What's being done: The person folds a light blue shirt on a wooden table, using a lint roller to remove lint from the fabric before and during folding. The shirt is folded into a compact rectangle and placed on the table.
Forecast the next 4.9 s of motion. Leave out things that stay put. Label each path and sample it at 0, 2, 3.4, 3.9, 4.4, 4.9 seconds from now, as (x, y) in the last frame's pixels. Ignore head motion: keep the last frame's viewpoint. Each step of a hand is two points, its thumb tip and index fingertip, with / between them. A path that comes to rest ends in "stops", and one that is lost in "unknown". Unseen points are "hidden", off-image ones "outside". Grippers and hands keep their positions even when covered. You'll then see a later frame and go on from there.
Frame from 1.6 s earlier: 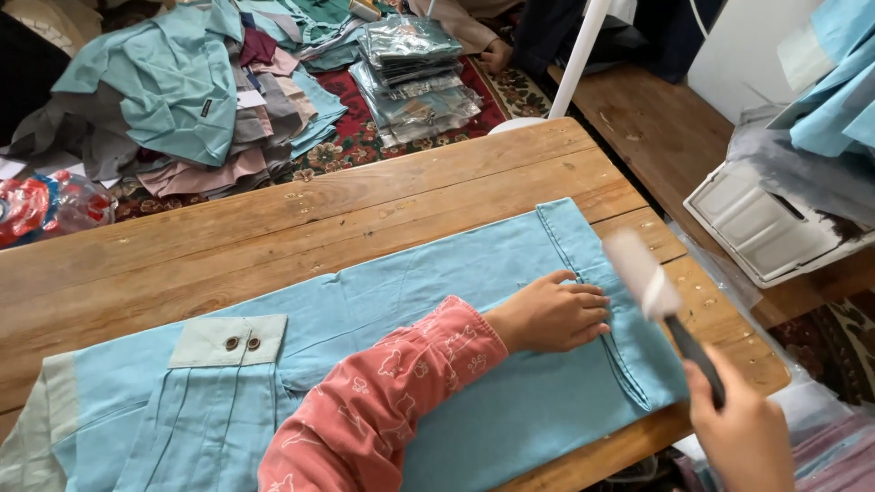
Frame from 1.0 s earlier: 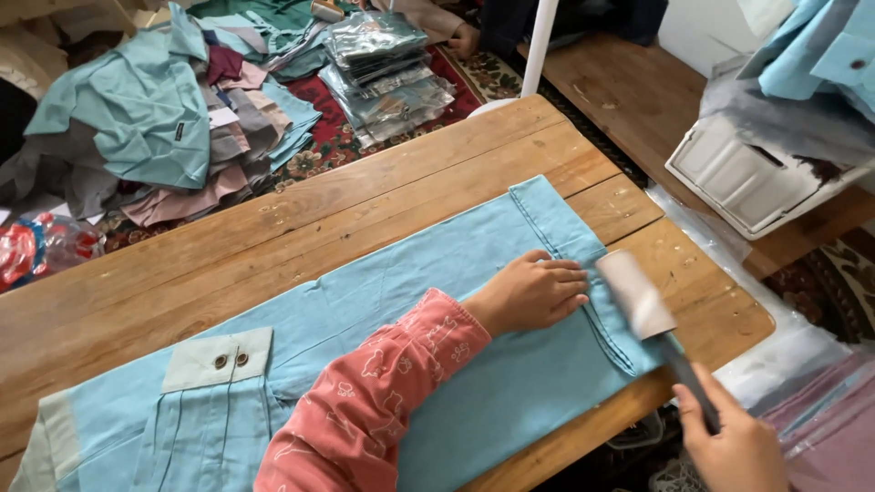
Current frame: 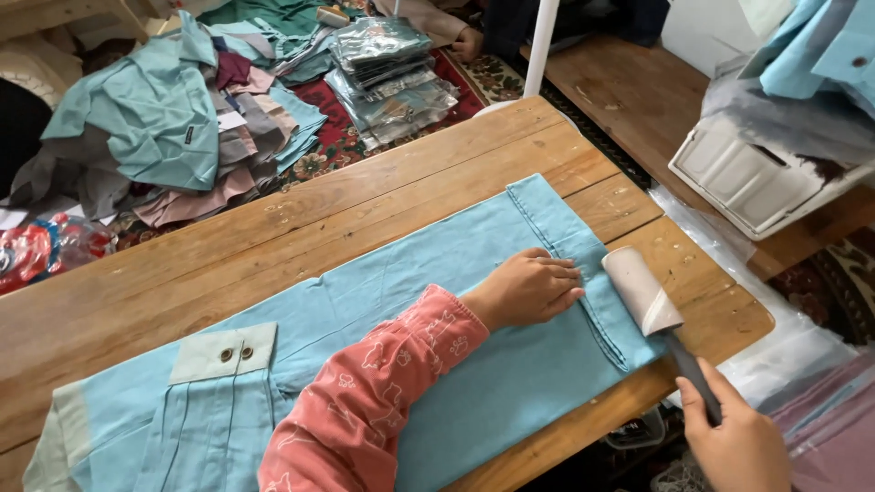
light blue shirt: (362, 328) (399, 408) (331, 382) (342, 361) (355, 366) (348, 366)
lint roller: (659, 320) (657, 271) hidden hidden (569, 279) (563, 278)
left hand: (581, 293)/(581, 285) (533, 223)/(530, 244) (144, 469)/(116, 442) (133, 434)/(115, 408) (152, 482)/(131, 441) outside
right hand: (678, 392)/(690, 366) (591, 340)/(617, 368) unknown

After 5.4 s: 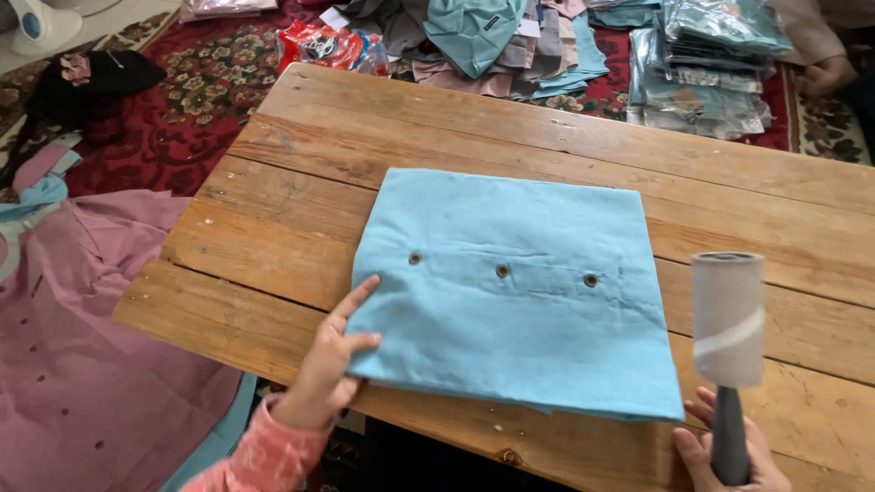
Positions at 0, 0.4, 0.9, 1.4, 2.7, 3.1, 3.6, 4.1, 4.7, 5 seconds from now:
light blue shirt: (509, 290) (494, 270) (513, 272) (526, 278) (529, 284) (529, 284) (529, 284) (529, 284) (507, 289) (504, 293)
lint roller: (727, 358) (712, 345) (603, 395) (569, 370) (405, 341) (652, 377) (666, 386) (680, 419) (693, 301) (676, 327)
left hand: (383, 337)/(377, 274) (345, 270)/(349, 235) (387, 324)/(378, 274) (389, 345)/(388, 285) (375, 349)/(351, 278) (376, 345)/(359, 280) (376, 347)/(369, 291) (381, 346)/(392, 289) outside/(585, 424) (593, 465)/(627, 435)
right hand: (680, 428)/(702, 396) (721, 433)/(711, 434) (654, 478)/(664, 446) (601, 446)/(613, 412) (436, 421)/(444, 373) (631, 460)/(665, 425) (649, 471)/(686, 437) outside/(701, 477) (752, 374)/(749, 336) (749, 381)/(732, 342)

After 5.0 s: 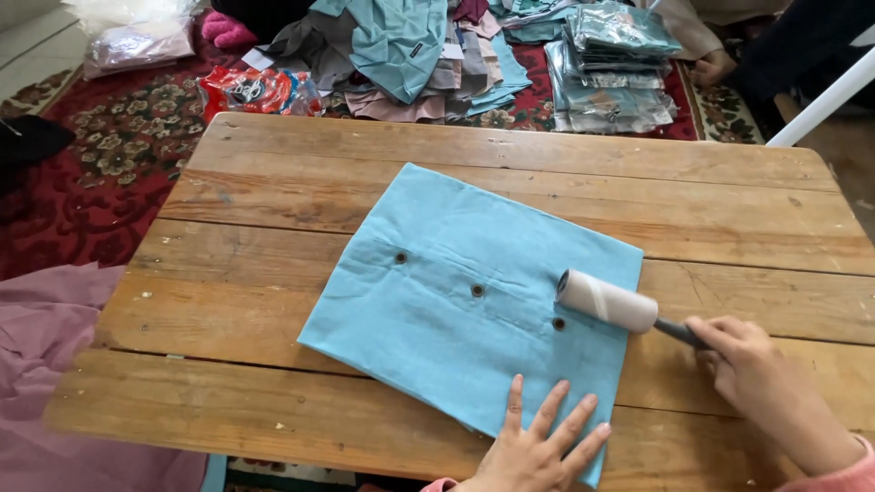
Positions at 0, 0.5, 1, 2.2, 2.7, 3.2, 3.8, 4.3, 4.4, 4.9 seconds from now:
light blue shirt: (479, 307) (479, 307) (479, 307) (479, 307) (479, 307) (479, 307) (479, 307) (449, 295) (452, 293) (497, 326)
lint roller: (634, 313) (605, 332) (581, 294) (453, 232) (399, 201) (565, 236) (588, 256) (632, 162) (637, 130) (869, 255)
left hand: (585, 464)/(610, 428) (604, 459)/(618, 424) (611, 448)/(616, 419) (608, 438)/(619, 411) (610, 427)/(611, 405) (608, 485)/(618, 415) outside/(573, 405) (521, 368)/(490, 316) (521, 346)/(506, 323) (508, 291)/(509, 256)
right hand: (706, 352)/(685, 318) (668, 342)/(650, 314) (643, 296)/(615, 275) (525, 226)/(486, 215) (477, 217)/(443, 202) (602, 295)/(598, 257) (596, 317)/(609, 323) (568, 241)/(597, 230) (566, 236)/(602, 230) (716, 367)/(744, 351)

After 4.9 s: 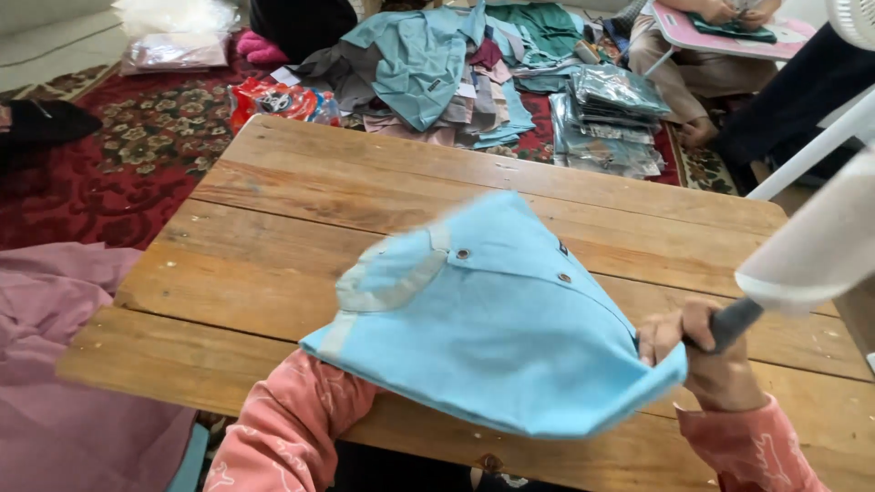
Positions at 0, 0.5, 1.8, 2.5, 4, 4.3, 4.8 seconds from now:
light blue shirt: (492, 321) (529, 339) (513, 326) (504, 326) (528, 321) stops
lint roller: (800, 267) (731, 306) (608, 145) (471, 191) (635, 263) (655, 330) (637, 300)
left hand: (503, 297)/(507, 266) (410, 201)/(432, 198) (450, 270)/(448, 241) (418, 219)/(422, 214) (428, 246)/(436, 245) (428, 247)/(438, 246) (425, 241)/(435, 240)
right hand: (680, 354)/(704, 347) (710, 365)/(709, 358) (536, 213)/(550, 208) (496, 236)/(506, 232) (689, 285)/(669, 263) (704, 346)/(682, 320) (677, 333)/(672, 304)

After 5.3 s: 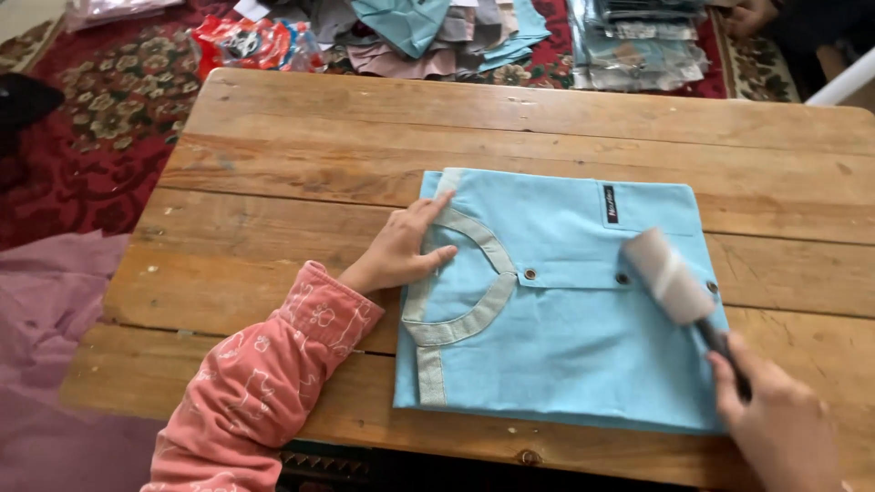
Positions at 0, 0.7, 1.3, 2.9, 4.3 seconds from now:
lint roller: (688, 301) (708, 396) (698, 412) outside (550, 165)
left hand: (454, 248)/(453, 190) (447, 235)/(457, 200) (446, 234)/(458, 207) (693, 419)/(730, 350) unknown
right hand: (712, 370)/(728, 342) (682, 464)/(712, 431) (676, 483)/(710, 453) outside (614, 203)/(577, 171)

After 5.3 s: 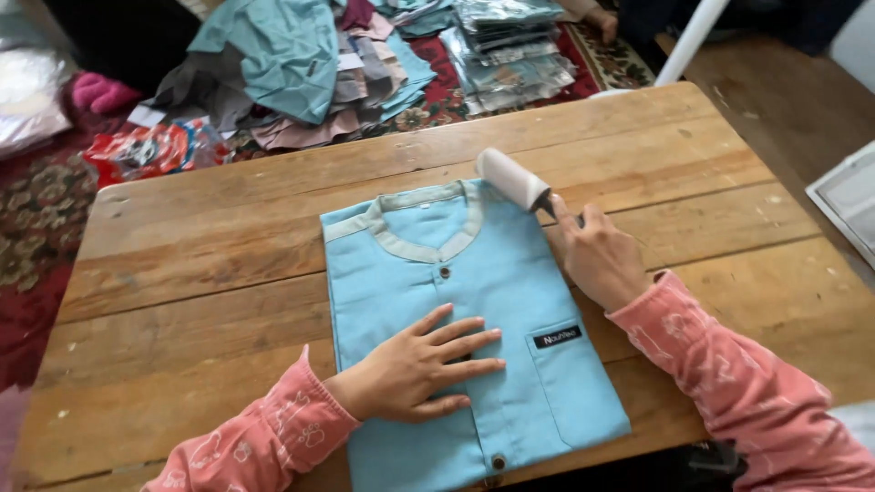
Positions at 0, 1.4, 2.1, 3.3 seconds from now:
lint roller: (530, 193) (636, 242) stops
left hand: (470, 401)/(506, 365) outside (752, 406)/(758, 394) (764, 407)/(753, 401)
right hand: (572, 237)/(558, 201) outside outside outside

